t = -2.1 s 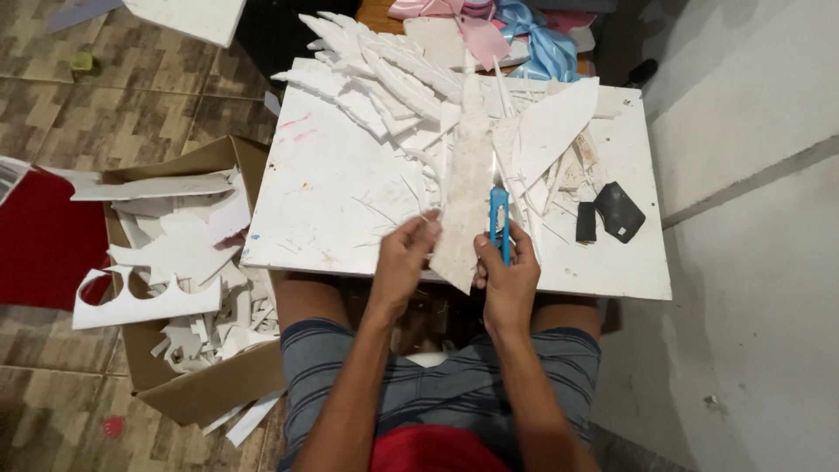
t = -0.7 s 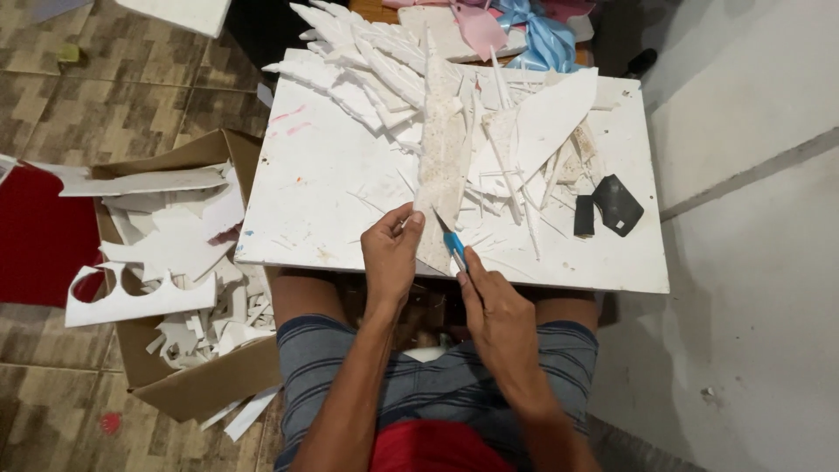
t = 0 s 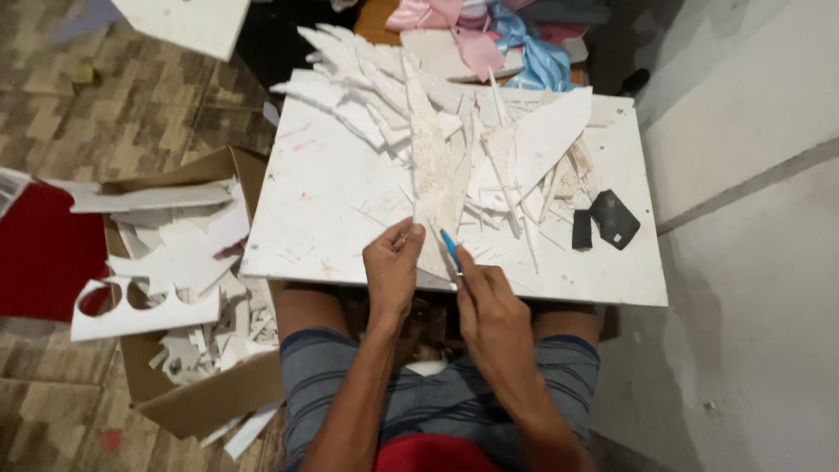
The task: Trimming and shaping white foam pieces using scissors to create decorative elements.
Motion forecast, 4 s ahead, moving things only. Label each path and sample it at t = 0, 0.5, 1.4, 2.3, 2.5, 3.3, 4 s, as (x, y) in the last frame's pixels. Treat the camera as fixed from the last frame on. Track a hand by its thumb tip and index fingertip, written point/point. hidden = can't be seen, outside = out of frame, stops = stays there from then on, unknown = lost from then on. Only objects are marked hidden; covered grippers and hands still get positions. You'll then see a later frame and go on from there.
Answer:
blue utility knife: (452, 252) (438, 236) (444, 267) (461, 244) (461, 249) (481, 234) (461, 245)
long off-white foam feather: (433, 170) (434, 165) (426, 169) (444, 167) (441, 168) (437, 175) (449, 153)
left hand: (420, 232)/(413, 222) (418, 228)/(410, 220) (414, 231)/(406, 221) (418, 228)/(413, 218) (419, 228)/(414, 216) (426, 230)/(429, 231) (426, 233)/(418, 225)
right hand: (462, 288)/(458, 247) (452, 274)/(439, 235) (450, 313)/(452, 267) (466, 267)/(468, 242) (466, 273)/(469, 249) (465, 255)/(484, 243) (463, 264)/(465, 238)

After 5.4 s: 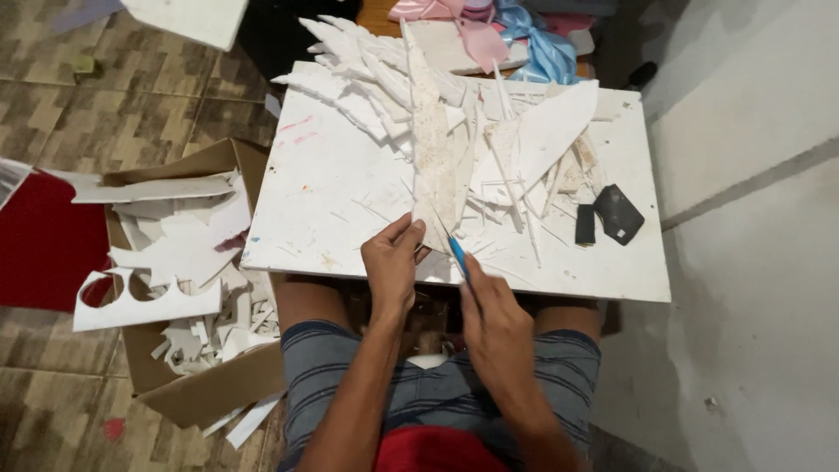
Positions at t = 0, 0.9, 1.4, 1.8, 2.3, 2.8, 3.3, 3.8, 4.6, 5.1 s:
blue utility knife: (459, 254) (441, 244) (450, 271) (467, 245) (460, 248) (463, 273) (485, 238) (497, 229) (456, 244) (454, 244)
long off-white foam feather: (434, 147) (433, 144) (427, 144) (438, 139) (439, 142) (426, 137) (437, 149) (479, 143) (462, 136) (465, 138)
right hand: (464, 292)/(466, 254) (454, 278)/(443, 242) (458, 313)/(457, 269) (472, 267)/(476, 240) (463, 266)/(465, 242) (466, 290)/(468, 265) (463, 259)/(488, 238) (476, 240)/(495, 234) (462, 266)/(461, 239) (461, 265)/(459, 237)

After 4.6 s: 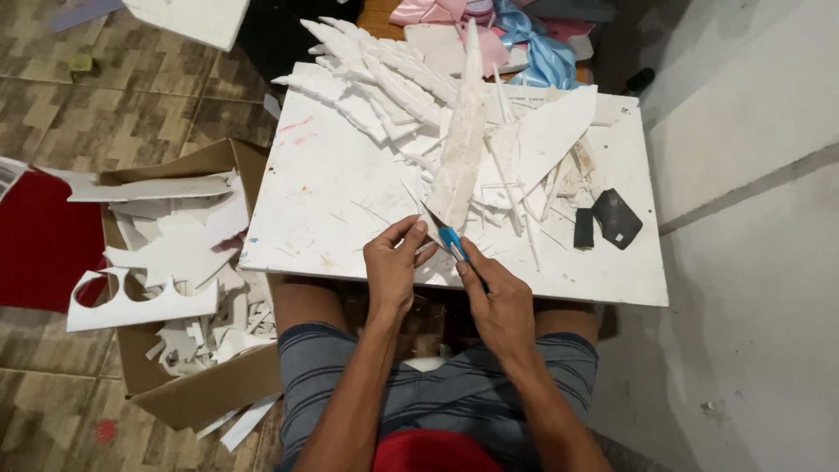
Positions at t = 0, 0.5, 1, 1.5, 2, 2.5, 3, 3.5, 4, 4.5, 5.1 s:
blue utility knife: (455, 245) (453, 245) (453, 269) (437, 246) (431, 240) (443, 264) (448, 246) (449, 257) (476, 247) (472, 208) (454, 233)
long off-white foam feather: (461, 138) (464, 140) (452, 138) (441, 132) (440, 132) (430, 130) (435, 123) (429, 127) (424, 135) (377, 150) (333, 169)
left hand: (423, 224)/(418, 219) (424, 222)/(418, 217) (415, 219)/(411, 214) (409, 218)/(411, 210) (410, 219)/(410, 212) (407, 216)/(407, 212) (404, 214)/(399, 209) (403, 213)/(399, 209) (404, 218)/(399, 213) (433, 219)/(425, 210) (410, 214)/(396, 208)
right hand: (461, 267)/(460, 240) (460, 266)/(458, 239) (460, 292)/(458, 262) (448, 285)/(441, 247) (444, 287)/(435, 243) (450, 312)/(447, 266) (451, 265)/(453, 238) (454, 274)/(457, 249) (467, 262)/(473, 242) (455, 229)/(478, 206) (459, 253)/(461, 227)

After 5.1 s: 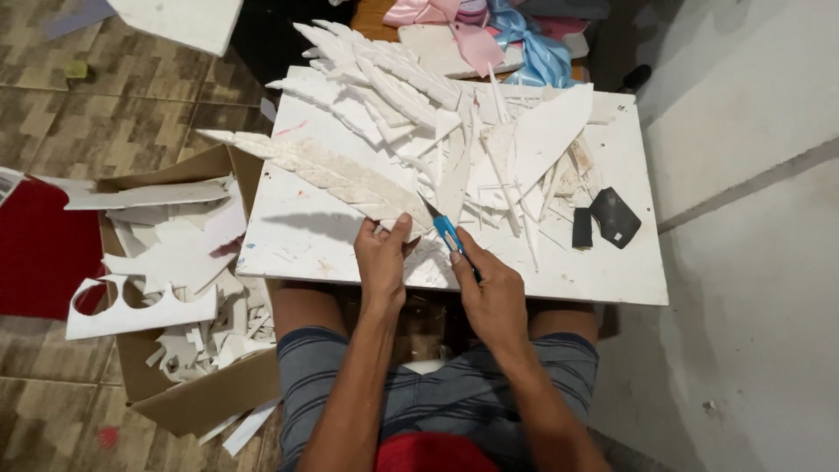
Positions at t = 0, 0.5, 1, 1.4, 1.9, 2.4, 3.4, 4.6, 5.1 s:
blue utility knife: (450, 237) (445, 255) (449, 246) (426, 238) (425, 233) (425, 239) (471, 245) (438, 234) (442, 260)
long off-white foam feather: (328, 174) (321, 176) (308, 193) (303, 196) (296, 198) (297, 196) (311, 188) (333, 165) (332, 169)
left hand: (406, 218)/(393, 212) (400, 219)/(389, 215) (391, 218)/(380, 215) (390, 218)/(376, 215) (390, 218)/(375, 215) (391, 217)/(377, 215) (395, 214)/(383, 209) (401, 216)/(395, 209) (397, 220)/(392, 214)
right hand: (455, 257)/(457, 230) (451, 280)/(452, 252) (451, 277)/(451, 245) (437, 269)/(428, 235) (437, 267)/(426, 233) (439, 276)/(427, 240) (470, 264)/(478, 236) (446, 255)/(449, 229) (451, 286)/(451, 257)

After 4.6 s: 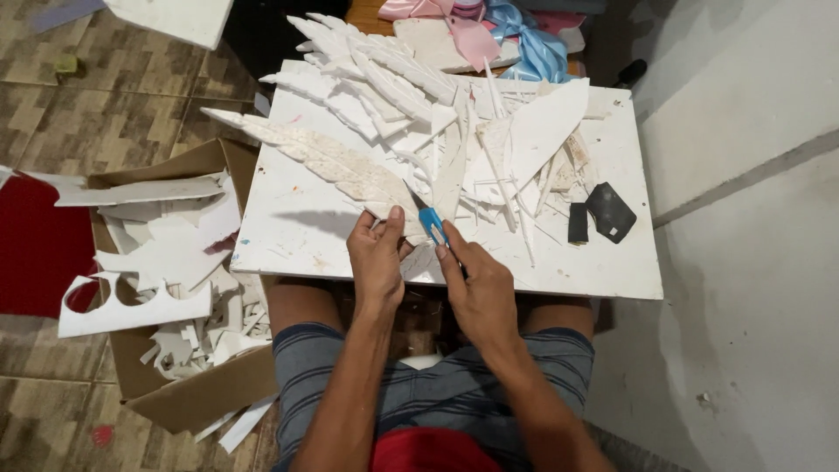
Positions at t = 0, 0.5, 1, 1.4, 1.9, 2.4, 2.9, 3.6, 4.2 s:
blue utility knife: (434, 229) (438, 255) (425, 234) (418, 229) (428, 251) (456, 231) (448, 247) (490, 221) (504, 223)
long off-white foam feather: (328, 160) (327, 164) (323, 186) (320, 186) (320, 183) (336, 178) (332, 180) (362, 178) (381, 195)
left hand: (396, 211)/(390, 205) (393, 215)/(388, 210) (396, 217)/(382, 215) (399, 215)/(386, 215) (395, 217)/(389, 215) (401, 215)/(394, 211) (396, 214)/(388, 210) (420, 220)/(409, 213) (391, 210)/(389, 216)
right hand: (442, 250)/(444, 224) (447, 281)/(447, 252) (433, 264)/(431, 228) (428, 260)/(422, 223) (440, 295)/(437, 250) (461, 251)/(463, 222) (454, 266)/(452, 241) (470, 238)/(497, 213) (497, 236)/(511, 213)

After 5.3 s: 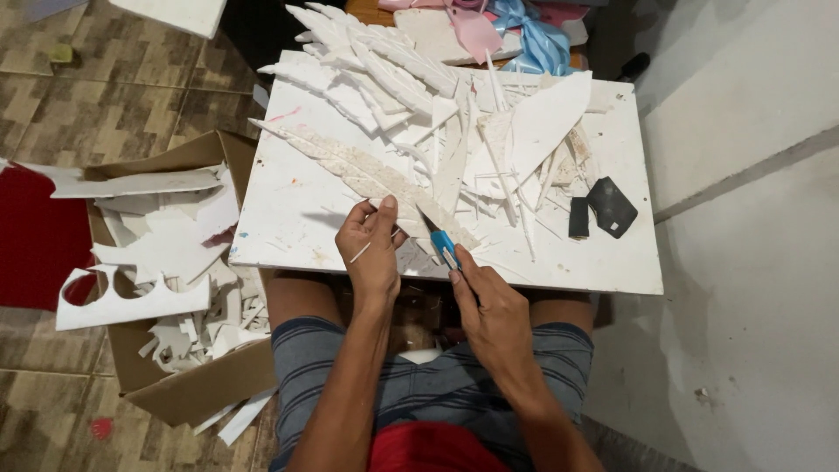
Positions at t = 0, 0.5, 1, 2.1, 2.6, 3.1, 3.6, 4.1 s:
blue utility knife: (444, 249) (432, 219) (424, 223) (450, 237) (516, 221) (496, 236) (442, 238) (443, 257)
long off-white foam feather: (367, 180) (362, 178) (362, 182) (371, 181) (394, 193) (402, 211) stops
right hand: (454, 275)/(454, 245) (442, 255)/(438, 216) (435, 259)/(426, 222) (457, 256)/(458, 226) (480, 240)/(526, 211) (489, 258)/(497, 228) (449, 262)/(451, 231) (449, 286)/(450, 253)

